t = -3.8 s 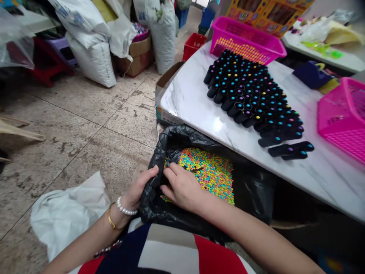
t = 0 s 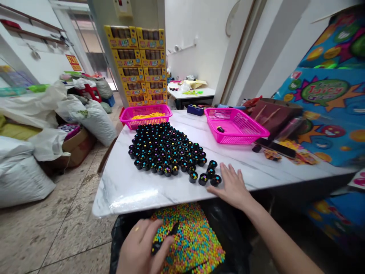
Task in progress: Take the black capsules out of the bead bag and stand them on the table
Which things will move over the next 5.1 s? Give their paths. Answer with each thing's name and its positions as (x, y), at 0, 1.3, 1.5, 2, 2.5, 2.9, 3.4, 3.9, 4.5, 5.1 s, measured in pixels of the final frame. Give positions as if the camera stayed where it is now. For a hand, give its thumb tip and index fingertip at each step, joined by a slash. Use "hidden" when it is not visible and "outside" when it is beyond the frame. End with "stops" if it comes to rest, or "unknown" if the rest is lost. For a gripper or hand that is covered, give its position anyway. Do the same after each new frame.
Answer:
small group of upright black capsules: (207, 175) (206, 161) (205, 159) (204, 157) (205, 156) (205, 156) (205, 156) (205, 156) (207, 154) (205, 151)
left hand: (173, 229)/(170, 219) (201, 173)/(197, 177) (201, 171)/(198, 175) (202, 169)/(199, 173) (204, 174)/(200, 174) (204, 173)/(200, 174) (203, 171)/(199, 173) (202, 170)/(199, 173) (204, 169)/(200, 170) (203, 165)/(196, 165)
right hand: (208, 186)/(219, 164) (203, 173)/(204, 151) (203, 170)/(204, 149) (207, 169)/(205, 148) (190, 124)/(190, 126) (179, 130)/(181, 130) (189, 128)/(188, 126) (212, 171)/(218, 153) (206, 163)/(210, 145) (203, 160)/(207, 144)

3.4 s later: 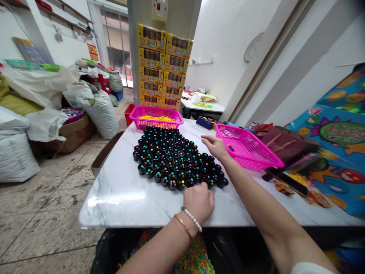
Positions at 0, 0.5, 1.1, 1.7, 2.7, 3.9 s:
small group of upright black capsules: (216, 174) (216, 174) (218, 172) (214, 168) (207, 157) (204, 154)
left hand: (212, 191)/(206, 192) (210, 190)/(205, 192) (212, 188)/(207, 188) (211, 184)/(203, 182) (214, 186)/(203, 176) (216, 203)/(212, 192)
right hand: (203, 140)/(201, 138) (220, 193)/(228, 173) (214, 182)/(220, 163) (211, 178)/(216, 161) (205, 165)/(206, 156) (221, 169)/(219, 163)

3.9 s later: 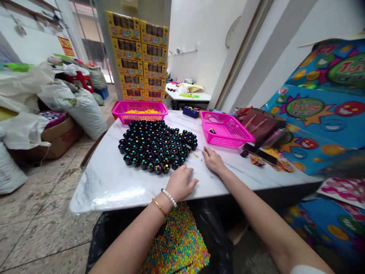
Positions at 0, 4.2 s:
bead bin lined with black bag: (168, 242) (160, 256)
left hand: (197, 180)/(194, 172) outside
right hand: (204, 152)/(202, 147) (194, 141)/(197, 138)

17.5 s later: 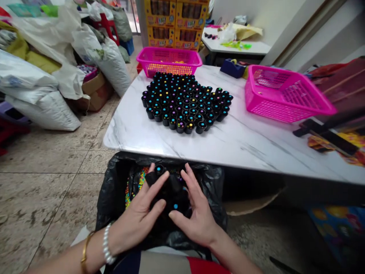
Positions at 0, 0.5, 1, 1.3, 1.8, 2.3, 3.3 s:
bead bin lined with black bag: (162, 199) (162, 199) (160, 209) (164, 207) (164, 204) (160, 207) (159, 211)
handful of black capsules: (169, 192) (167, 196) (167, 196) (162, 199) (152, 205) (149, 204) (144, 217)
left hand: (163, 198)/(168, 173) (135, 203)/(132, 177) (123, 208)/(130, 200) (120, 219)/(131, 208) (116, 225)/(125, 211) (117, 215)/(129, 204) (106, 231)/(114, 223)
right hand: (176, 208)/(184, 173) (204, 195)/(205, 176) (202, 200)/(198, 183) (166, 204)/(172, 177) (188, 210)/(187, 189) (149, 211)/(154, 179) (158, 212)/(155, 186)

